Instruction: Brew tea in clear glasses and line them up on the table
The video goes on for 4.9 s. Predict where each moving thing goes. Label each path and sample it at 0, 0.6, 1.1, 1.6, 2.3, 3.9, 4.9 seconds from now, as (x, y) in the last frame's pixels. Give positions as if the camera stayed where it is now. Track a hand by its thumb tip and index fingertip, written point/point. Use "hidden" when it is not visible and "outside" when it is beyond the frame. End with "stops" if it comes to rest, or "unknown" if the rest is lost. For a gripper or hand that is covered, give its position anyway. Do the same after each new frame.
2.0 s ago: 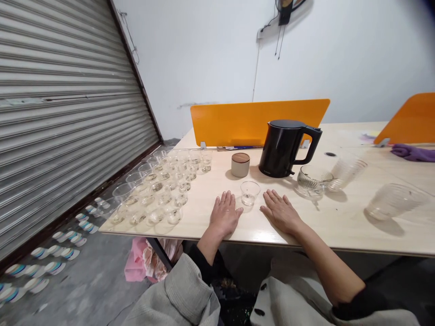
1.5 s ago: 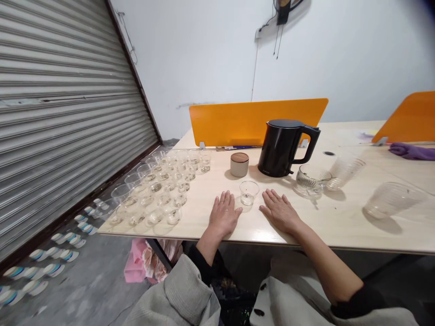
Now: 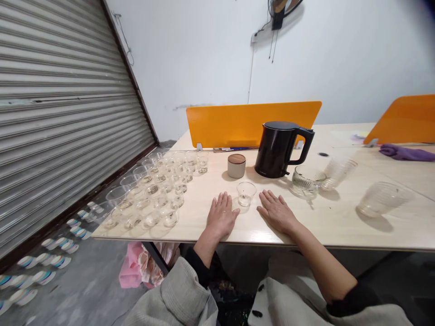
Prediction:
small long-handled metal spoon: (309, 180) (309, 180) (309, 180) (309, 180) (309, 180) (309, 180) (325, 174)
right hand: (259, 207)/(259, 195) (259, 207)/(260, 195) (259, 207)/(259, 195) (259, 207)/(259, 195) (259, 207)/(259, 195) (283, 196)/(287, 184) (348, 172)/(341, 175)

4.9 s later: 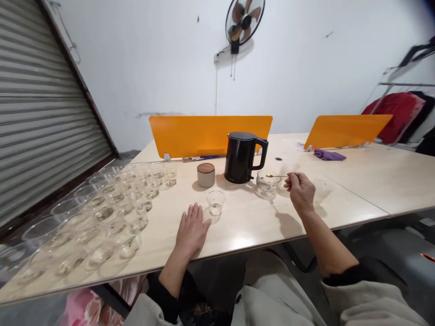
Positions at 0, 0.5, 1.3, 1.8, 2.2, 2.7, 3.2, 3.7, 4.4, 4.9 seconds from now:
small long-handled metal spoon: (279, 176) (256, 181) (221, 201) (219, 204) (218, 200) (217, 205) (217, 209) (223, 200) (232, 195) (281, 176)
left hand: (207, 219)/(201, 207) (215, 213)/(200, 193) (223, 210)/(213, 196) (222, 214)/(213, 198) (221, 214)/(213, 199) (222, 214)/(213, 200) (221, 215)/(212, 200) (221, 215)/(211, 200) (222, 213)/(210, 198) (217, 213)/(201, 196)
right hand: (293, 173)/(289, 176) (280, 177)/(277, 180) (224, 195)/(223, 200) (222, 192)/(225, 201) (227, 192)/(225, 197) (225, 195)/(225, 202) (223, 200)/(223, 206) (232, 191)/(231, 198) (252, 191)/(247, 192) (298, 174)/(293, 176)

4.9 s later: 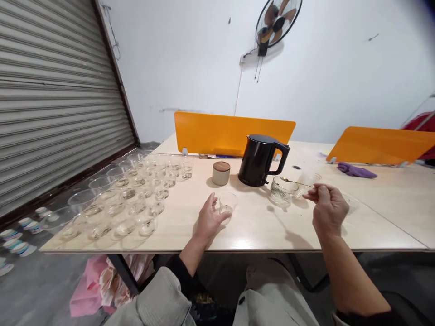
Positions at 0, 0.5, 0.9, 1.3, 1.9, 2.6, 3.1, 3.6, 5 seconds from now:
small long-handled metal spoon: (300, 184) (287, 189) stops
left hand: (229, 212)/(215, 193) (212, 210)/(211, 200) (216, 214)/(211, 203) (218, 216)/(212, 203) unknown
right hand: (320, 185)/(313, 186) (298, 183)/(294, 188) (261, 211)/(263, 198) (236, 220)/(239, 205) (232, 220)/(236, 204) (235, 218)/(240, 205) (235, 218)/(240, 205) unknown

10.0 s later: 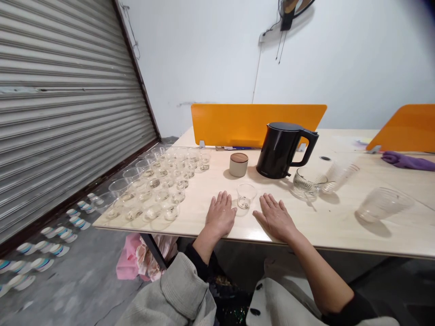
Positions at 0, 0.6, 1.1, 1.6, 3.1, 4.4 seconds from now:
clear plastic cup with tea: (245, 197) (245, 197) (247, 196) (218, 173) (204, 173) (204, 173)
left hand: (235, 207)/(230, 195) (235, 207)/(230, 196) (227, 215)/(222, 202) (233, 216)/(224, 200) (230, 218)/(224, 205) (226, 224)/(228, 210)
right hand: (254, 211)/(260, 198) (255, 212)/(259, 197) (242, 199)/(248, 185) (214, 176)/(219, 167) (225, 191)/(229, 176) (333, 179)/(341, 163)

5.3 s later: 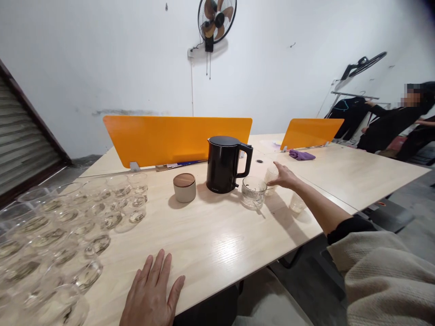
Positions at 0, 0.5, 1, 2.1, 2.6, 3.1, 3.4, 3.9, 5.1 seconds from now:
stack of clear plastic cups: (272, 178) (272, 178) (273, 181) (288, 189) (271, 213) stops
empty clear plastic cup: hidden hidden hidden hidden hidden hidden hidden (272, 204) (188, 215)
left hand: (175, 283)/(177, 256) (174, 286)/(175, 258) (171, 284)/(170, 259) (174, 286)/(175, 260) (176, 281)/(171, 258) (177, 284)/(177, 257) (176, 283)/(177, 257) (177, 282)/(175, 257) (179, 272)/(170, 252)

